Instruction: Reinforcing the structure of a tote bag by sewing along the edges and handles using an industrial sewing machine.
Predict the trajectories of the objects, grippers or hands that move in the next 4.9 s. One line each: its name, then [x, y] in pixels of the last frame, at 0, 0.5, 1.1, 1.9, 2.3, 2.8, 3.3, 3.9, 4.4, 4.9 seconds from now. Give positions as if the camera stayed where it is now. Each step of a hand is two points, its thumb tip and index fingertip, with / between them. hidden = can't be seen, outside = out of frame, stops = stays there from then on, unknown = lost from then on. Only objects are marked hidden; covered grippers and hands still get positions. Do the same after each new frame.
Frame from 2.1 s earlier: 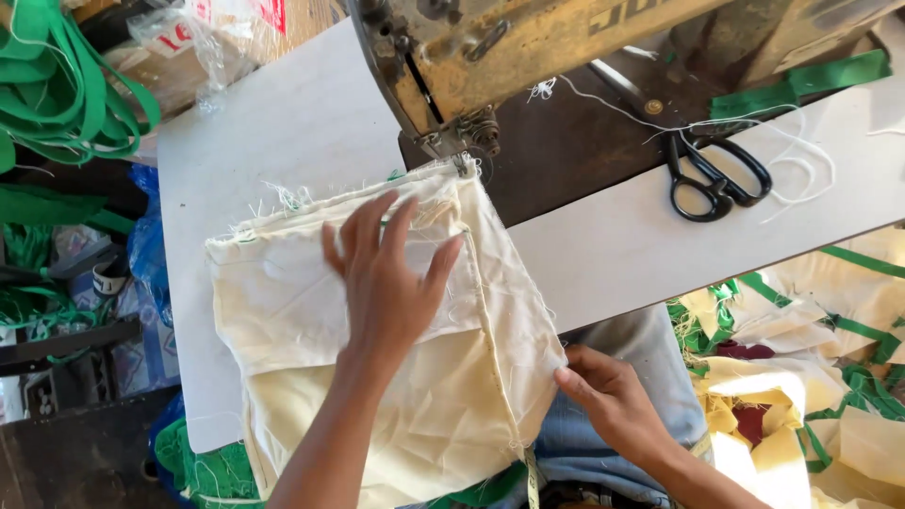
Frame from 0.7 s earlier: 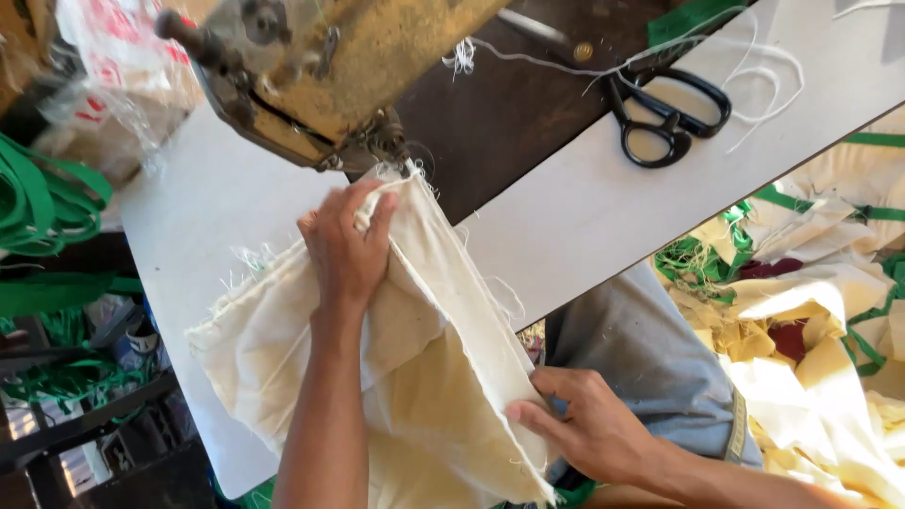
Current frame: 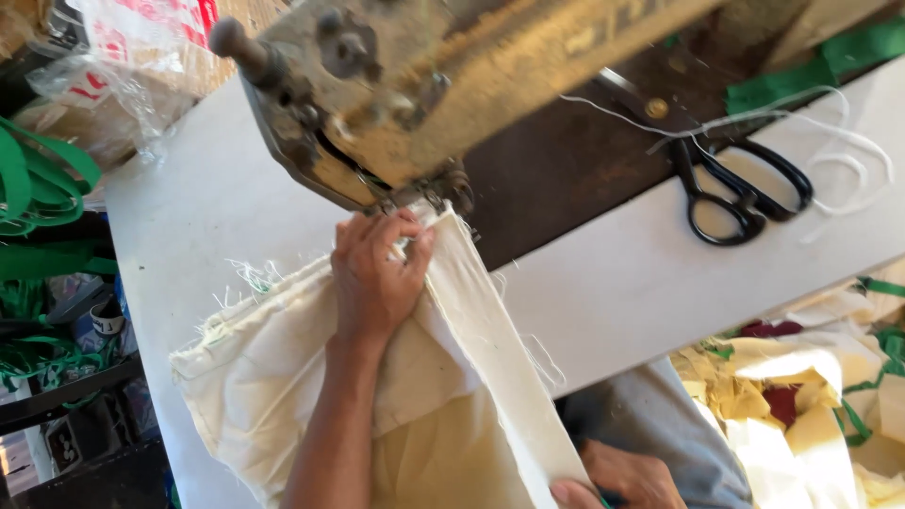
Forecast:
cream tote bag with green handles: [389, 413] [367, 400] [415, 424] [423, 436] [402, 437] [388, 440] [391, 448] [353, 429] [358, 433] [345, 388]
left hand: [426, 230]/[417, 235] [392, 228]/[389, 219] outside outside outside outside outside outside outside [466, 343]/[464, 325]
right hand: [553, 482]/[602, 498] [546, 444]/[586, 468] outside outside outside outside [559, 462]/[541, 445] [513, 435]/[488, 342] [521, 408]/[506, 361] [529, 438]/[521, 353]

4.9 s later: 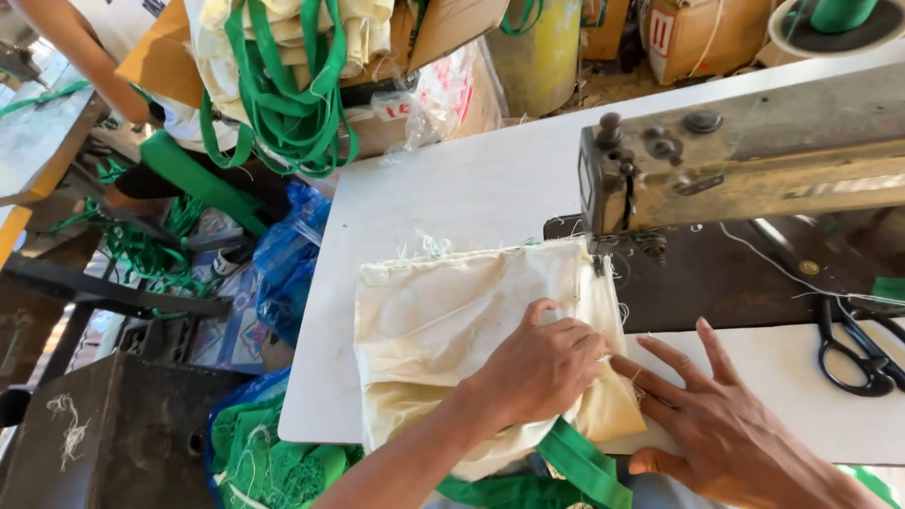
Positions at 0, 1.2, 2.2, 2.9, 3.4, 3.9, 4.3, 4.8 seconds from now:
cream tote bag with green handles: [481, 361] [466, 328] [486, 293] [482, 271] [504, 288] [499, 286] [500, 287] [488, 281]
left hand: [593, 368]/[594, 355] [573, 344]/[589, 324] [590, 333]/[583, 336] [572, 297]/[578, 292] [615, 381]/[606, 387] [620, 395]/[609, 383] [621, 389]/[608, 383] [575, 347]/[602, 308]
right hand: [624, 462]/[630, 399] [615, 425]/[637, 375] [612, 379]/[617, 318] [620, 348]/[616, 286] [617, 387]/[612, 378] [617, 384]/[620, 383] [637, 386]/[628, 400] [621, 389]/[624, 396]

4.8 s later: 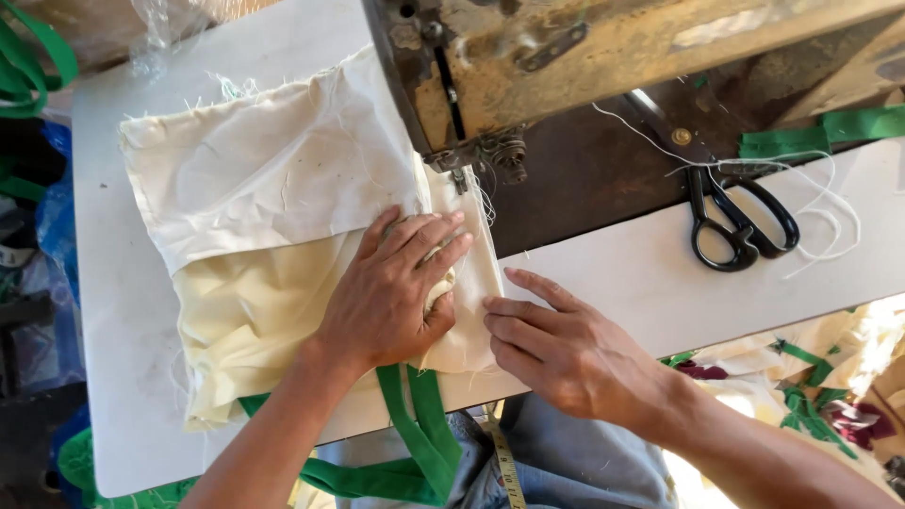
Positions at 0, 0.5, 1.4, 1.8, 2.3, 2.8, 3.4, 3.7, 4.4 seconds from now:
cream tote bag with green handles: [304, 243] [279, 199] [287, 211] [283, 212] [277, 211] [276, 209] [279, 203] [288, 186] [262, 159]
left hand: [445, 293]/[468, 237] [435, 248]/[452, 193] [462, 274]/[469, 264] [455, 266]/[455, 267] [457, 249]/[446, 277] [453, 248]/[447, 277] [464, 274]/[452, 275] [469, 301]/[470, 280] [445, 287]/[458, 228]
right hand: [498, 345]/[504, 346] [483, 282]/[484, 292] [480, 266]/[467, 258] [489, 273]/[476, 251] [485, 270]/[473, 261] [484, 272]/[477, 253] [483, 281]/[489, 274] [506, 336]/[503, 287] [504, 313]/[470, 235]

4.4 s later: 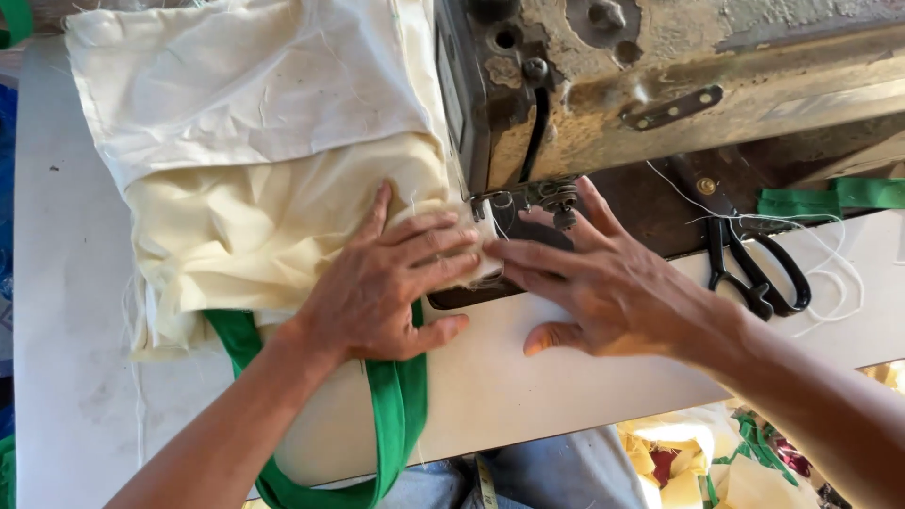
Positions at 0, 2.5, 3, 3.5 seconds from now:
cream tote bag with green handles: [271, 163] [249, 127] [198, 215] [124, 384]
left hand: [462, 320]/[480, 257] [470, 231]/[466, 151] [432, 269]/[411, 195] [394, 394]/[358, 311]

